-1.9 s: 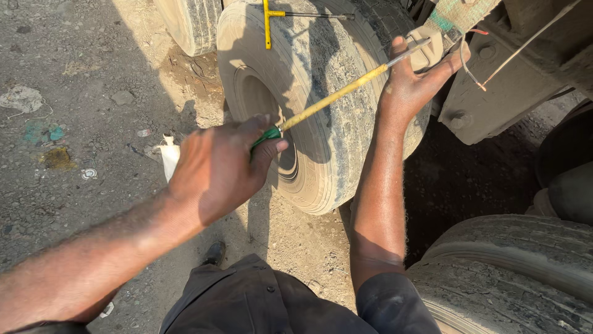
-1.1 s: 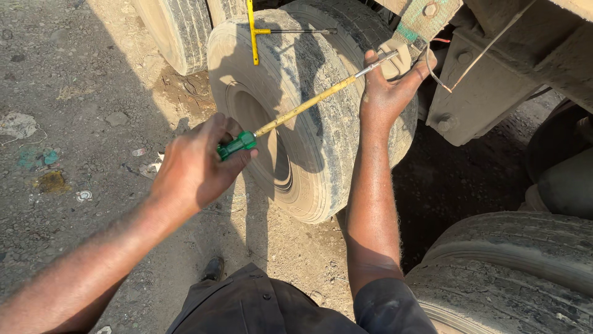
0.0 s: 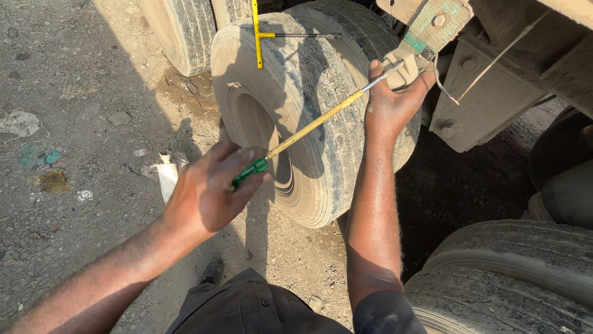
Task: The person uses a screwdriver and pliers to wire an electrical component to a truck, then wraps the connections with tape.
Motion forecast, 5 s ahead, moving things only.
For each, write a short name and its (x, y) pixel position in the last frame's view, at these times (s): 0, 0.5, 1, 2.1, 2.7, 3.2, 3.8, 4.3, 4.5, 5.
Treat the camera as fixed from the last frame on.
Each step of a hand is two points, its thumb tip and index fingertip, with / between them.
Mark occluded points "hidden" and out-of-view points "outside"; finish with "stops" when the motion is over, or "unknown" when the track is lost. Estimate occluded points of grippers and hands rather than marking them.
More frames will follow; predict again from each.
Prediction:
left hand: (262, 176)/(261, 155) (274, 184)/(275, 167) (276, 188)/(268, 171) (267, 169)/(246, 156) (267, 155)/(242, 150) (267, 157)/(240, 147) (253, 161)/(238, 158) (268, 180)/(243, 174) (268, 161)/(242, 154) (266, 159)/(243, 155)
right hand: (376, 62)/(416, 54) (378, 64)/(410, 58) (378, 63)/(414, 57) (377, 63)/(396, 63) (377, 61)/(403, 57) (375, 59)/(406, 53) (372, 61)/(399, 53) (372, 59)/(407, 51) (375, 60)/(400, 56) (378, 59)/(407, 54)

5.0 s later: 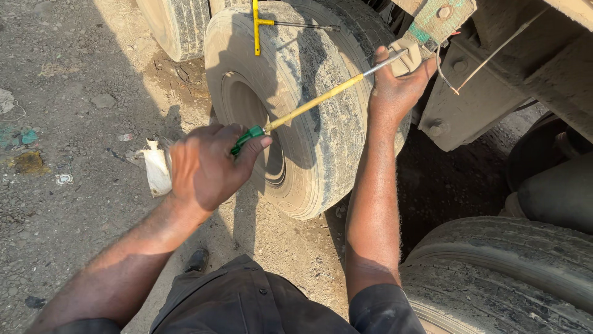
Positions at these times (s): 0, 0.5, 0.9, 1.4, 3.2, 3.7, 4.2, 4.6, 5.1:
long screwdriver with green handle and yellow shaft: (309, 105) (306, 96) (308, 94) (309, 95) (306, 64) hidden hidden hidden hidden
dusty beige electrical component: (406, 56) (404, 54) (407, 55) (407, 54) (404, 57) (402, 59) (402, 59) (406, 68) (408, 65)
left hand: (268, 143)/(244, 138) (266, 123)/(238, 123) (268, 129)/(238, 125) (271, 126)/(241, 120) (255, 116)/(251, 118) unknown
right hand: (383, 49)/(412, 46) (372, 52)/(402, 43) (378, 49)/(414, 41) (379, 49)/(413, 41) (378, 52)/(413, 46) (377, 56)/(405, 49) (374, 54)/(407, 49) (388, 59)/(407, 58) (382, 59)/(406, 57)

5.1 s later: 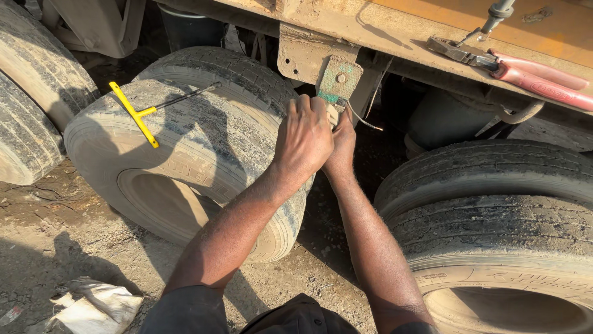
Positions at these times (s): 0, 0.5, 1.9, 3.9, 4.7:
dusty beige electrical component: (333, 115) (331, 116) (325, 120) (328, 119) (325, 124)
left hand: (325, 120)/(316, 108) (327, 119)/(316, 109) outside unknown
right hand: (309, 120)/(325, 107) (313, 120)/(323, 109) (300, 127)/(325, 109) (302, 127)/(328, 109) (323, 150)/(317, 140)

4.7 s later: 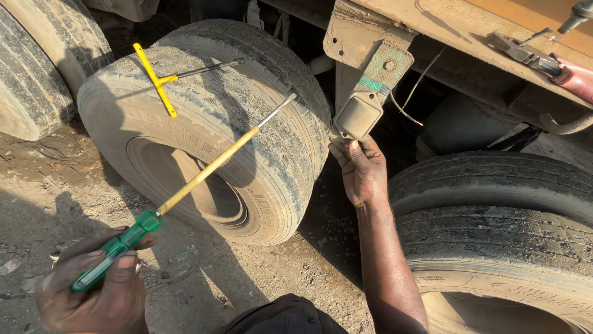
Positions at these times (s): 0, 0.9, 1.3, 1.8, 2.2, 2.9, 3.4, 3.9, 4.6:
long screwdriver with green handle and yellow shaft: (190, 187) (250, 208) (262, 203) (360, 204) (383, 215) (304, 219) (301, 217) (295, 215) (304, 203)
dusty beige electrical component: (358, 116) (361, 115) (361, 116) (360, 117) (357, 118) (353, 117) (345, 112) (352, 112) (352, 105)
left hand: (132, 252)/(109, 254) (198, 264)/(179, 260) (218, 265)/(203, 257) (339, 311)/(353, 298) outside/(386, 324) (262, 286)/(277, 252) (279, 257)/(263, 243) (277, 243)/(260, 237) (275, 242)/(268, 218)
right hand: (353, 142)/(347, 131) (355, 141)/(348, 126) (342, 142)/(349, 123) (343, 142)/(346, 128) (339, 139)/(343, 129) (340, 134)/(346, 124) (338, 131)/(344, 119) (343, 127)/(352, 116) (342, 127)/(351, 114)

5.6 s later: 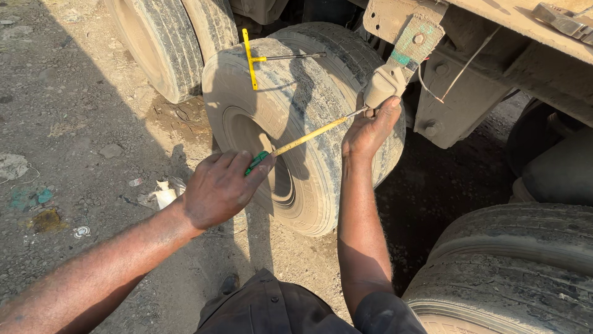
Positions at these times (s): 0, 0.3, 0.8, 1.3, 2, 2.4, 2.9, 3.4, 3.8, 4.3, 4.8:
long screwdriver with green handle and yellow shaft: (298, 142) (300, 149) (306, 159) (305, 161) (303, 156) (299, 158) (300, 154) (297, 154) (295, 148) stops
left hand: (256, 173)/(267, 155) (257, 184)/(272, 163) (275, 185)/(279, 169) (278, 180)/(278, 182) (276, 176)/(272, 181) (275, 177)/(270, 185) (270, 177)/(259, 178) (269, 174)/(253, 190) (269, 173)/(252, 177) (266, 176)/(249, 181) (259, 170)/(245, 174)
right hand: (396, 106)/(393, 93) (400, 107)/(398, 90) (402, 109)/(397, 90) (397, 108)/(391, 96) (395, 103)/(388, 94) (394, 108)/(387, 97) (391, 109)/(384, 105) (393, 108)/(382, 99) (389, 106)/(381, 102) (389, 105)/(378, 106) (386, 106)/(376, 105)

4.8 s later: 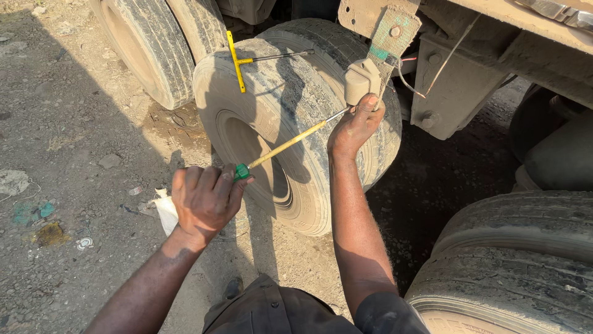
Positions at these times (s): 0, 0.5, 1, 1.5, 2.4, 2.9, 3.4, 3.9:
left hand: (248, 174)/(235, 178) (250, 173)/(237, 179) (251, 170)/(239, 170) (249, 170)/(236, 180) (250, 170)/(235, 177) (257, 177)/(246, 187) (256, 177)/(249, 190) (258, 184)/(238, 183)
right hand: (375, 100)/(365, 100) (376, 99)/(367, 98) (377, 98)/(368, 95) (379, 96)/(369, 96) (379, 97)/(370, 95) (378, 100)/(372, 96) (376, 103)/(371, 92) (358, 105)/(370, 88)

